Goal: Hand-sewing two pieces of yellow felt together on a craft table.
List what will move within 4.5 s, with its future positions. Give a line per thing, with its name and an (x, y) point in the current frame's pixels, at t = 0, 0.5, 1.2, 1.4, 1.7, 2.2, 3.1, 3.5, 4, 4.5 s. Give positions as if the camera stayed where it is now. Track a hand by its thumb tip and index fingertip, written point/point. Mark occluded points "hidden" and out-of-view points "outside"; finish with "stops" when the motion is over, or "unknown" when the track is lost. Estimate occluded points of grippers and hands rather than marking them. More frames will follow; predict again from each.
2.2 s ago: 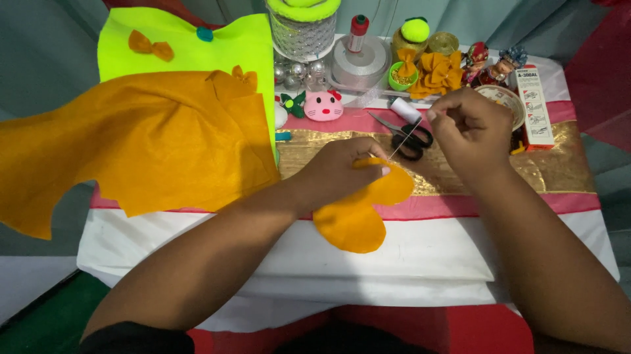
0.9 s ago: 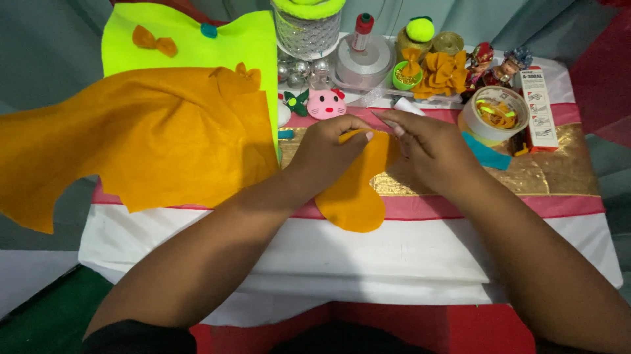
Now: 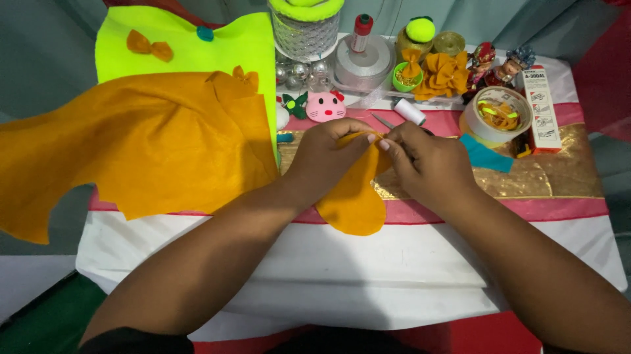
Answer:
sewing needle with white thread: (380, 139) (379, 140) hidden hidden hidden hidden hidden hidden (390, 138) (392, 138)
right hand: (388, 144)/(391, 143) (388, 145)/(391, 142) (378, 154)/(374, 150) (377, 149)/(376, 131) (375, 154)/(379, 141) (390, 141)/(390, 137) (387, 141)/(388, 143) (380, 148)/(387, 122) (394, 143)/(398, 140) (394, 140)/(394, 147)

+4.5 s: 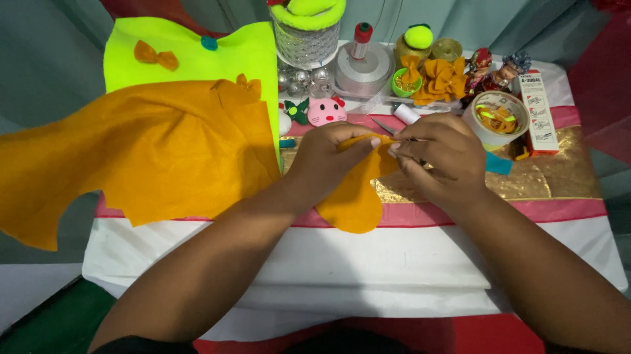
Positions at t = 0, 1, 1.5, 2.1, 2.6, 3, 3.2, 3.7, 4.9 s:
sewing needle with white thread: (393, 142) (390, 138) (390, 138) (389, 141) (403, 136) (410, 140) (410, 139) (409, 139) (433, 101)
left hand: (373, 138)/(380, 135) (375, 140)/(381, 137) (376, 140)/(382, 138) (377, 144)/(381, 140) (370, 145)/(377, 141) (377, 148)/(382, 143) (377, 150)/(383, 145) (376, 149)/(380, 143) (353, 130)/(363, 130)
right hand: (395, 144)/(395, 151) (393, 142)/(396, 152) (392, 143)/(396, 151) (390, 145)/(392, 151) (387, 163)/(398, 117) (376, 175)/(389, 122) (382, 166)/(394, 121) (387, 164)/(390, 124) (432, 109)/(431, 92)

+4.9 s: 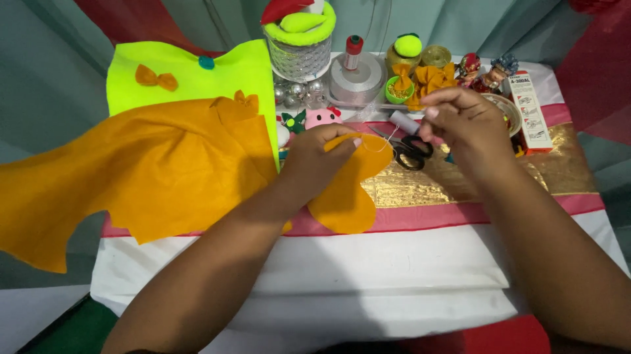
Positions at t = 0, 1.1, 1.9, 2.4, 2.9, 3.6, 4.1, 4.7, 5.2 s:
yellow felt heart pieces: (348, 184) (347, 187) (357, 194) (359, 203) (357, 196) (354, 199) (359, 199) (364, 210) (367, 215)
sewing needle with white thread: (426, 108) (479, 92) (395, 145) (489, 85) (394, 155) (381, 164) (402, 164) (444, 99) (425, 104)
left hand: (350, 140)/(360, 139) (369, 152)/(370, 154) (379, 170)/(386, 159) (385, 182)/(392, 175) (384, 176)/(390, 163) (375, 166)/(377, 158) (385, 169)/(387, 164) (387, 177)/(391, 175) (394, 195)/(402, 181)
right hand: (426, 116)/(424, 99) (491, 87)/(489, 98) (403, 131)/(394, 133) (513, 76)/(498, 77) (404, 165)/(389, 151) (400, 165)/(394, 150) (404, 176)/(386, 166) (452, 94)/(431, 111) (430, 100)/(403, 104)

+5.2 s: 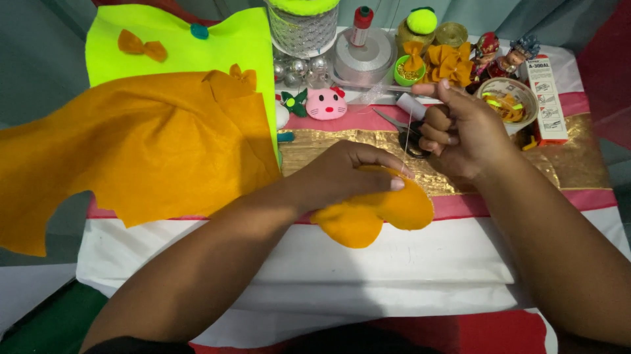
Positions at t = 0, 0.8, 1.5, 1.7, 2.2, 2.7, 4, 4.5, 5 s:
yellow felt heart pieces: (370, 205) (370, 220) (371, 225) (371, 225) (369, 226) (369, 226) (356, 173) (352, 161) (350, 162)
sewing needle with white thread: (438, 87) (438, 84) (429, 92) (435, 87) (437, 85) (455, 74) (392, 128) (469, 118) (581, 36)
left hand: (400, 184)/(409, 170) (407, 206)/(413, 192) (403, 202)/(413, 188) (401, 204)/(409, 189) (406, 205)/(418, 186) (401, 210)/(410, 198) (367, 126)/(375, 121) (347, 112)/(353, 115) (342, 114)/(347, 119)
right hand: (443, 82)/(413, 86) (443, 81)/(413, 83) (435, 87)/(407, 94) (441, 83)/(411, 89) (442, 82)/(412, 87) (460, 72)/(431, 78) (400, 129)/(380, 127) (479, 117)/(458, 121) (624, 69)/(583, 37)

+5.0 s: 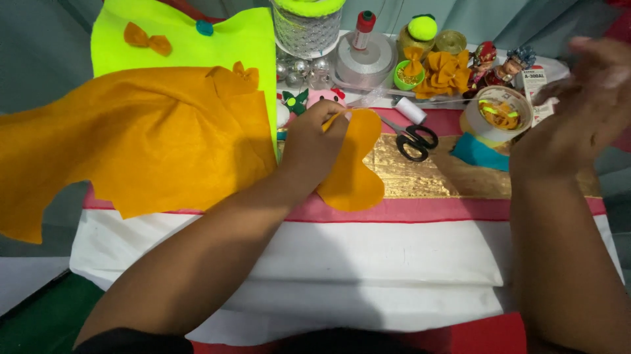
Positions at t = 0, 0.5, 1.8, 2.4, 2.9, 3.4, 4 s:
sewing needle with white thread: (577, 47) (559, 67) (589, 36) (557, 48) (398, 142) (382, 132) (381, 134)
left hand: (344, 115)/(348, 120) (339, 115)/(343, 118) (340, 112)/(344, 117) (343, 114)/(348, 118) (347, 116)/(352, 112) (372, 125)/(382, 123) (368, 130)/(380, 132)
right hand: (616, 79)/(578, 48) (565, 65)/(551, 69) (585, 45)/(587, 45) (536, 53)/(570, 19) (415, 149)/(403, 146) (386, 141)/(381, 136) (388, 144)/(381, 136)

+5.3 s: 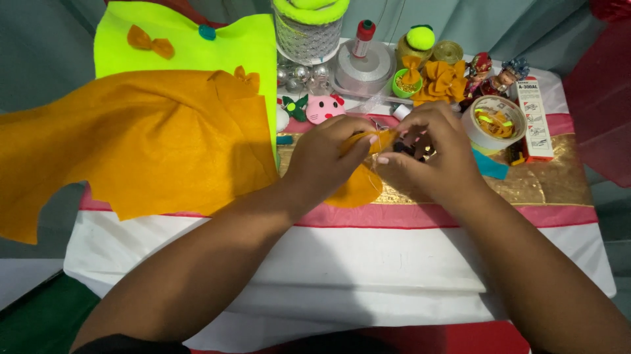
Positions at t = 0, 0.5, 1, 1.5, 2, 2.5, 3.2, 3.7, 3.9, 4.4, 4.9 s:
yellow felt heart pieces: (360, 172) (366, 177) (372, 182) (374, 184) (374, 183) (380, 184) (384, 186) (388, 188) (389, 187) (368, 177) (362, 167)
sewing needle with white thread: (386, 133) (393, 128) (430, 115) (531, 73) (504, 79) (486, 91) (493, 90) (506, 86) (520, 70) (471, 93) (396, 133)
left hand: (367, 136)/(376, 131) (378, 153)/(386, 146) (386, 167)/(394, 161) (386, 168)/(393, 169) (380, 170)/(389, 162) (376, 177)/(398, 173) (378, 184)/(398, 177) (382, 189)/(399, 182) (385, 187)/(398, 181) (375, 155)/(371, 161) (363, 135)/(372, 140)
right hand: (381, 154)/(400, 122) (379, 158)/(404, 120) (443, 101)/(440, 103) (550, 57)/(549, 61) (520, 66)/(518, 70) (497, 68)/(493, 74) (503, 67)/(501, 71) (518, 68)/(515, 68) (534, 62)/(532, 64) (480, 87)/(475, 90) (399, 137)/(396, 127)

